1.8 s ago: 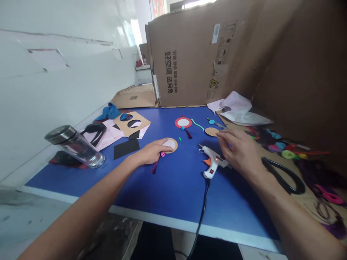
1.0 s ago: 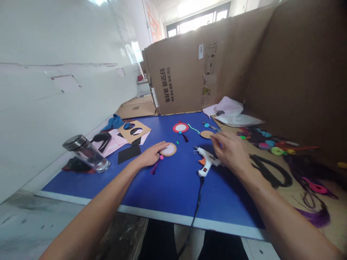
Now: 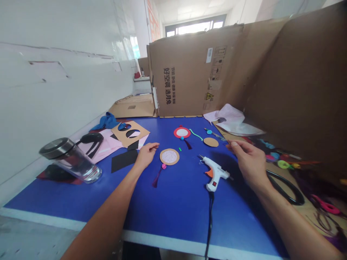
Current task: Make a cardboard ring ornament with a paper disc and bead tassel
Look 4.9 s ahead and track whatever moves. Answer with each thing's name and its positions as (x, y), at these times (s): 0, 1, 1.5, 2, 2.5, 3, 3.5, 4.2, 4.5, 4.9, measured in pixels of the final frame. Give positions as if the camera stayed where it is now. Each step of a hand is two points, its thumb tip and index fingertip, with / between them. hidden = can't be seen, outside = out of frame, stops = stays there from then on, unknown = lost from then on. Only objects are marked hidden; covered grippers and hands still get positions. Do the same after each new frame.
left hand: (154, 149)/(160, 145) (157, 150)/(163, 147) (157, 149)/(164, 147) (157, 149)/(164, 147) (156, 153)/(166, 148) (156, 152)/(166, 146) (160, 150)/(167, 147) (161, 150)/(168, 147) (164, 149)/(172, 145) (165, 154)/(177, 153)
right hand: (231, 142)/(227, 141) (232, 141)/(229, 141) (232, 141)/(229, 141) (230, 142)/(227, 141) (215, 149)/(211, 147) (186, 156)/(180, 156) (202, 147)/(196, 145) (205, 145)/(198, 143) stops

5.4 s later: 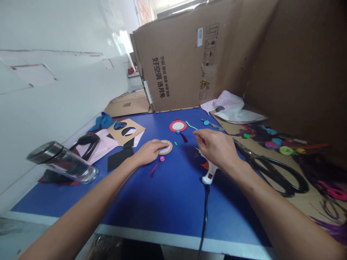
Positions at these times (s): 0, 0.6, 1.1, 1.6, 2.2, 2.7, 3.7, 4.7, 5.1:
pink bead with purple tassel: (157, 166) (159, 163) (159, 163) (159, 163) (162, 154) stops
left hand: (159, 150)/(171, 146) (147, 151)/(156, 143) (150, 145)/(159, 137) (154, 144)/(166, 140) (153, 146)/(162, 142) (163, 142)/(166, 142) (153, 127)/(155, 118) (145, 150)/(153, 145) (145, 150)/(154, 148)

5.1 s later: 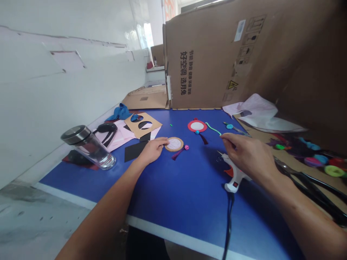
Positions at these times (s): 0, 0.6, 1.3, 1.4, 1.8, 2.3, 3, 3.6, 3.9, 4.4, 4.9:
pink bead with purple tassel: (179, 152) (179, 152) (179, 152) (179, 152) (184, 150) (188, 150) stops
left hand: (161, 145)/(170, 144) (166, 145)/(172, 143) (176, 155)/(170, 157) (175, 157)/(170, 158) (175, 156)/(175, 160) (184, 158)/(187, 160) (164, 145)/(169, 145) (166, 148)/(173, 148) (167, 150)/(174, 150) (167, 149)/(174, 147) (160, 143)/(168, 141)

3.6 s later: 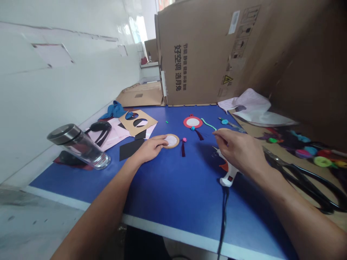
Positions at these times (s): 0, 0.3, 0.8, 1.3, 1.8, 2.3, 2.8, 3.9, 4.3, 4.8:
white hot glue gun: (231, 169) (231, 169) (231, 169) (231, 169) (231, 169) (231, 169) (231, 169) (227, 163) (226, 162) (213, 152)
left hand: (161, 146)/(169, 146) (163, 148)/(170, 148) (163, 146)/(170, 144) (156, 141)/(163, 138) (160, 145)/(166, 144) stops
right hand: (218, 136)/(213, 135) (219, 136)/(213, 134) (219, 136)/(212, 135) (218, 137)/(213, 135) (218, 137)/(213, 135) (219, 136)/(212, 135) (223, 134)/(216, 133) (222, 173)/(235, 176) (227, 170)/(233, 169) (214, 161)/(220, 157)

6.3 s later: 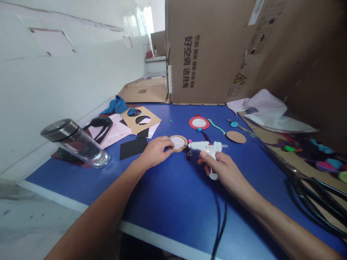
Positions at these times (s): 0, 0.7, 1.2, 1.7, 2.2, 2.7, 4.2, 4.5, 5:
white hot glue gun: (209, 152) (207, 152) (208, 152) (200, 154) (191, 151) (187, 149) stops
right hand: (199, 150)/(200, 165) (197, 152)/(200, 166) (197, 153)/(199, 166) (192, 156)/(194, 166) (184, 155)/(187, 164) (181, 153)/(185, 162) stops

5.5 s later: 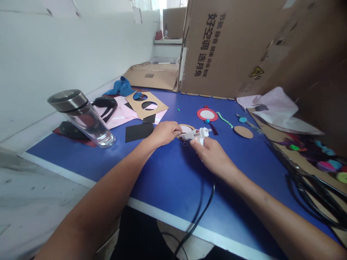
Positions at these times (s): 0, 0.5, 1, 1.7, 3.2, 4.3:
white hot glue gun: (197, 136) (198, 137) (201, 137) (203, 138) (229, 140) (233, 139)
left hand: (179, 132)/(181, 136) (178, 132)/(182, 136) (178, 132)/(181, 136) (178, 132)/(182, 136) (175, 136)/(182, 139) (173, 140)/(180, 141)
right hand: (191, 141)/(194, 150) (193, 141)/(197, 151) (195, 141)/(199, 151) (198, 141)/(203, 151) (220, 139)/(218, 154) (223, 139)/(222, 155)

